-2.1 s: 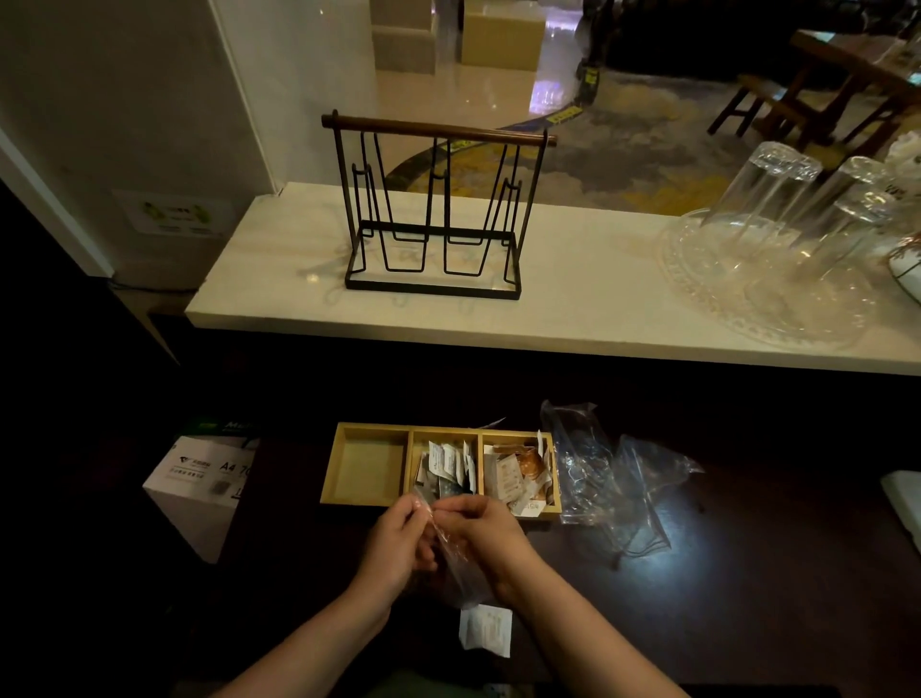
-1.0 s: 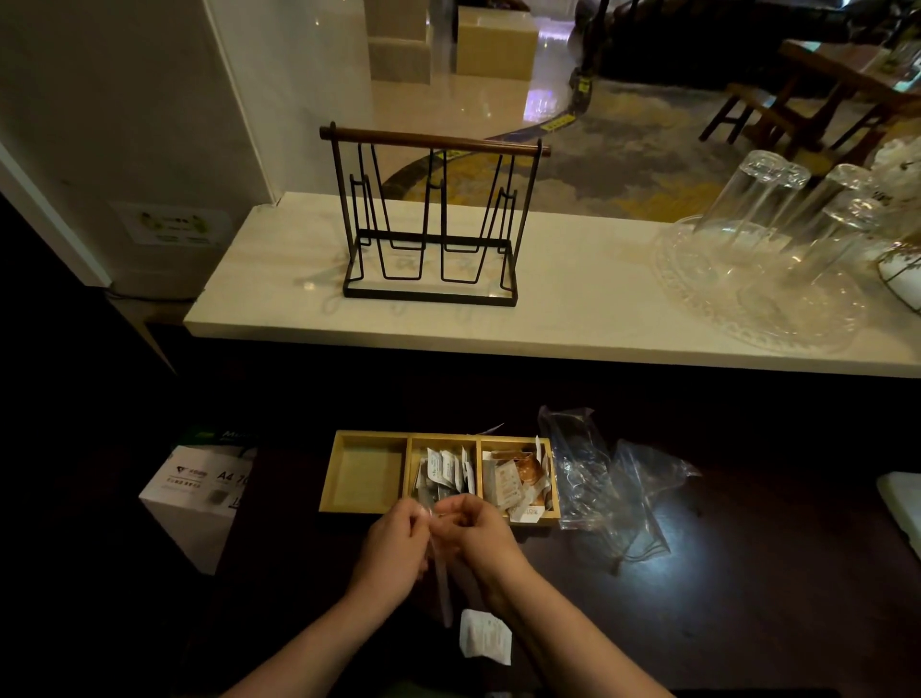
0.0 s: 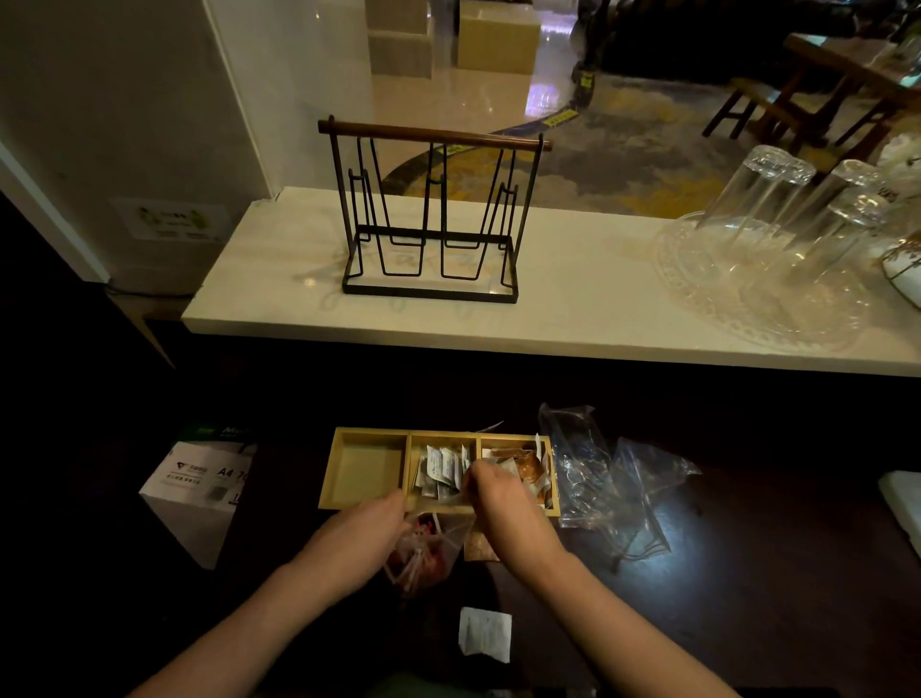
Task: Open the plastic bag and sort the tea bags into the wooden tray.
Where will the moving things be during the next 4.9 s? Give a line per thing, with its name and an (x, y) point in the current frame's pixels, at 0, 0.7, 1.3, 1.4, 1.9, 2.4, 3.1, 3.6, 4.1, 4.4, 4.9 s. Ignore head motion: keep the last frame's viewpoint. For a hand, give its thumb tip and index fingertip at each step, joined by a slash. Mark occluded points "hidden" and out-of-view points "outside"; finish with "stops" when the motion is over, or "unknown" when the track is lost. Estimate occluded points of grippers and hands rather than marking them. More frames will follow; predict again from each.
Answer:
clear plastic zip bag: (429, 547) (422, 545) (370, 544) (356, 522) (302, 466) (318, 450) (331, 433) (329, 420) (362, 424) (550, 430) (584, 478)
bunch of red tea bags: (419, 551) (413, 550) (369, 547) (350, 531) (289, 462) (350, 464) (381, 473) (373, 468) stops
left hand: (410, 519)/(401, 522) (393, 506)/(393, 508) (331, 519)/(364, 552) (318, 510)/(363, 527) (224, 435)/(234, 463) (263, 397)/(269, 397) (293, 372)/(299, 366) (295, 355)/(301, 350) (292, 380)/(299, 406) (388, 459)/(384, 461) (478, 621)/(514, 603)
right hand: (476, 493)/(465, 486) (460, 521)/(459, 514) (346, 475)/(341, 463) (344, 442)/(341, 429) (384, 439)/(383, 439) (393, 447)/(391, 444) (402, 440)/(396, 438) (396, 429)/(388, 426) (449, 428)/(451, 429) (604, 429)/(593, 407) (612, 507)/(606, 493)

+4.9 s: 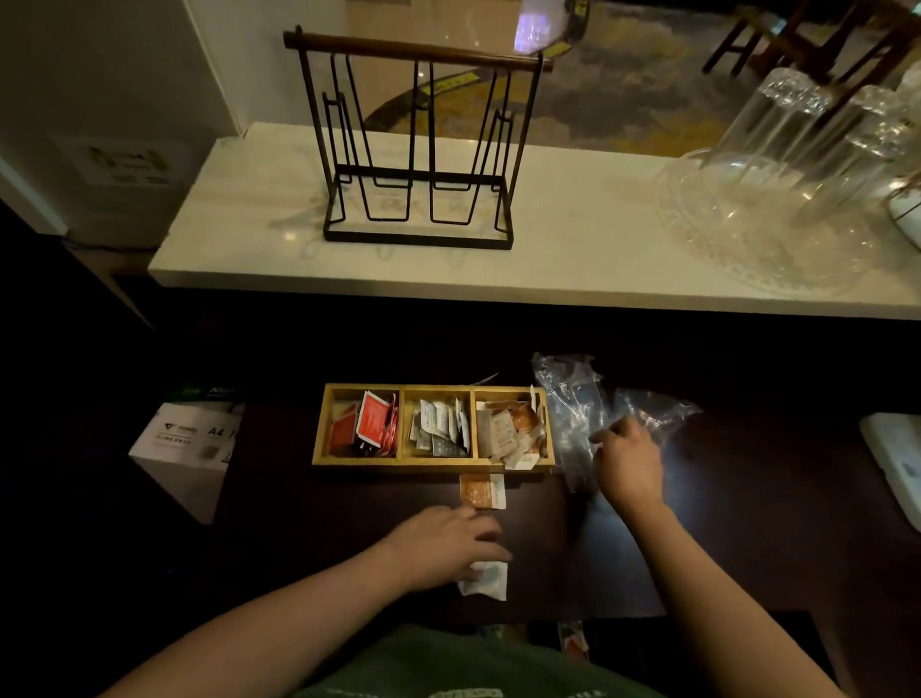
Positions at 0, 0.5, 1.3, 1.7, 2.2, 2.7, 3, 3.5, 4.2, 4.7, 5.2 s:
clear plastic zip bag: (578, 427) (608, 370) stops
white and orange tea bag: (485, 580) (484, 561) (414, 501) (450, 478) (444, 452) (446, 437) (449, 431) hidden hidden hidden hidden
orange and white tea bag: (482, 491) (482, 491) (461, 487) (442, 470) (438, 447) (441, 432) hidden hidden hidden hidden hidden
orange and white tea bag: (485, 379) (485, 379) (485, 379) (485, 379) (469, 380) (449, 381) (446, 419) (569, 379) hidden hidden (514, 390)
left hand: (476, 565)/(511, 547) (471, 553)/(489, 535) (415, 491)/(419, 485) (456, 462)/(457, 445) (448, 439)/(447, 420) (429, 403)/(446, 409) (446, 412)/(450, 397) (481, 422)/(483, 385) (518, 445)/(508, 401) (511, 456)/(502, 401) (522, 487)/(523, 406)
right hand: (606, 454)/(600, 441) (500, 510)/(494, 496) (474, 483)/(453, 480) (483, 432)/(456, 418) (494, 378)/(475, 370) (465, 378)/(458, 373) (469, 401)/(458, 404) (566, 384)/(568, 357) (519, 409)/(500, 392) (503, 396)/(489, 382) (547, 392)/(538, 374)

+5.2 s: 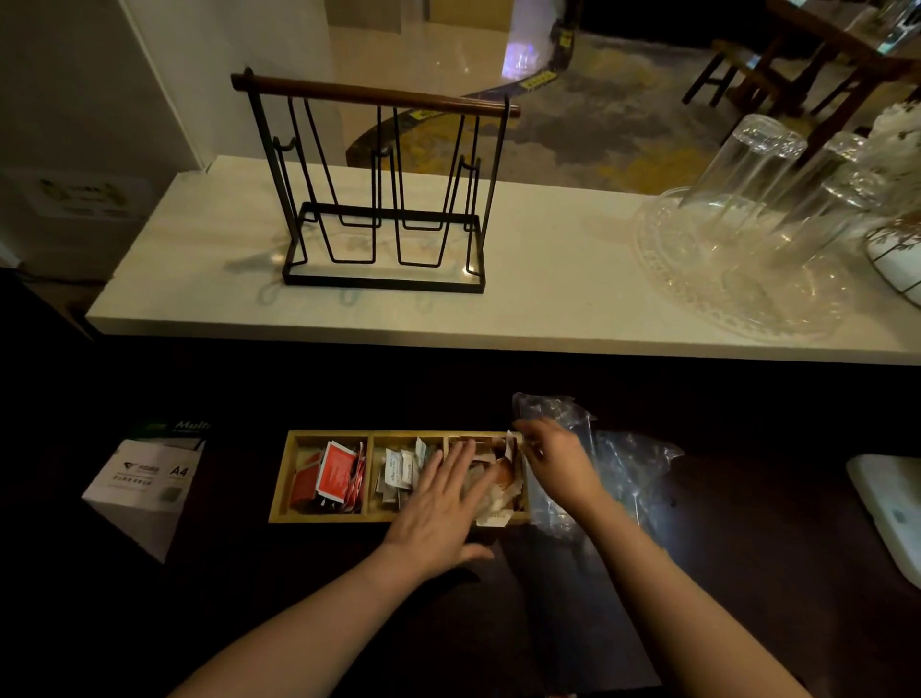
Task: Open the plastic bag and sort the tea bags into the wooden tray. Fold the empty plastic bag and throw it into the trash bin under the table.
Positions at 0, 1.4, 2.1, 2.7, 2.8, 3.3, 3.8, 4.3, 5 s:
clear plastic zip bag: (554, 463) (554, 463) (554, 463) (554, 463) (554, 463) (554, 463) (571, 483) (610, 481) (420, 538)
crumpled clear plastic bag: (636, 482) (636, 482) (636, 482) (632, 495) (631, 497) (669, 460) (574, 474) (605, 470) (441, 515)
clear plastic bag: hidden hidden hidden hidden hidden hidden hidden (567, 444) (413, 494)
left hand: (495, 547)/(497, 458) (484, 496)/(465, 432) (399, 490)/(382, 441) (370, 477)/(353, 436) (360, 487)/(347, 448) (386, 484)/(378, 444) (437, 502)/(427, 444) (461, 453)/(441, 419) (415, 466)/(413, 427)
right hand: (523, 442)/(514, 421) (511, 446)/(519, 419) (482, 480)/(482, 438) (624, 475)/(665, 480) (621, 486)/(651, 490) (661, 441)/(665, 445) (550, 462)/(586, 460) (586, 436)/(601, 412) (496, 416)/(480, 433)

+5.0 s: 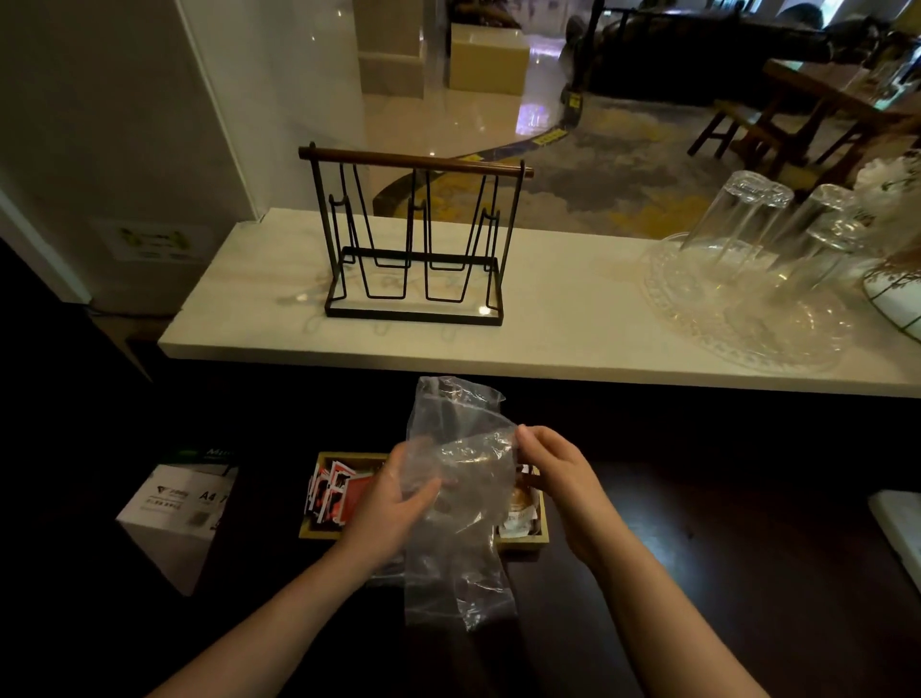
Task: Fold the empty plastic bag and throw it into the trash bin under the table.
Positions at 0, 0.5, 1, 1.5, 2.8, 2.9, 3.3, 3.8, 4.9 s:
clear plastic zip bag: (458, 504) (424, 507) (444, 510) (424, 472) (439, 494) (423, 483) (434, 480) (443, 517) (575, 507)
crumpled clear plastic bag: (468, 511) (441, 492) (450, 506) hidden hidden hidden hidden hidden hidden
clear plastic bag: (439, 504) (409, 551) hidden hidden hidden hidden hidden hidden hidden
left hand: (440, 479)/(439, 442) (396, 485)/(426, 490) (440, 515)/(429, 467) (392, 472)/(402, 460) (397, 483)/(414, 476) (384, 480)/(401, 474) (403, 487)/(420, 483) (402, 491)/(424, 479) (523, 547)/(525, 513)
right hand: (514, 432)/(500, 449) (490, 419)/(496, 413) (463, 428)/(478, 432) (521, 397)/(530, 404) (530, 368)/(538, 373) (520, 397)/(512, 406) (460, 486)/(472, 450) (480, 491)/(461, 477) (502, 553)/(502, 554)

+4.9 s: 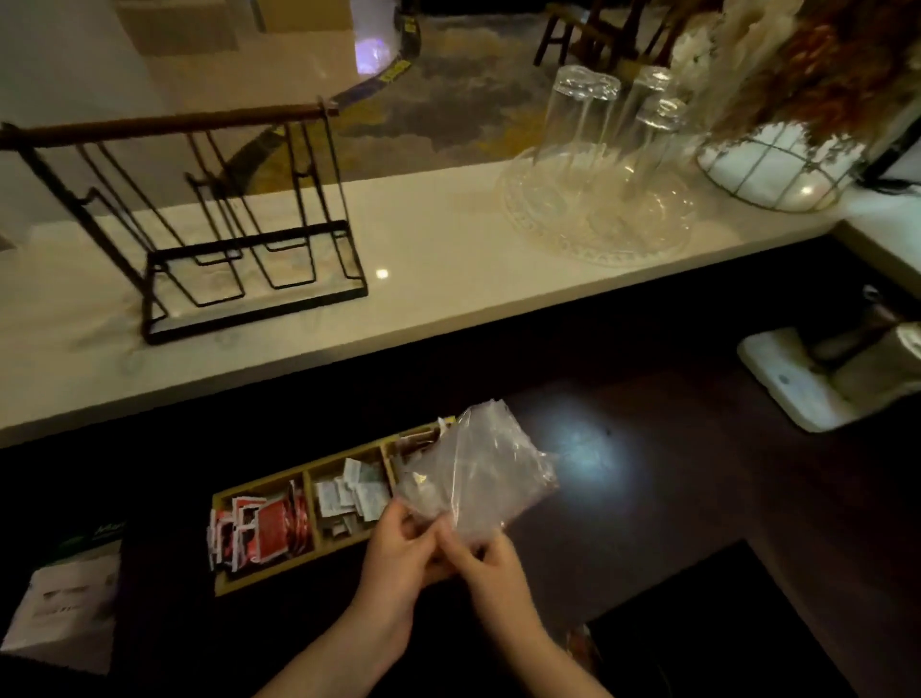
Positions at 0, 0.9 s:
clear plastic zip bag: (479, 472) (671, 659)
left hand: (451, 519)/(444, 485) (626, 567)/(644, 547)
right hand: (431, 534)/(436, 531) (653, 680)/(643, 685)

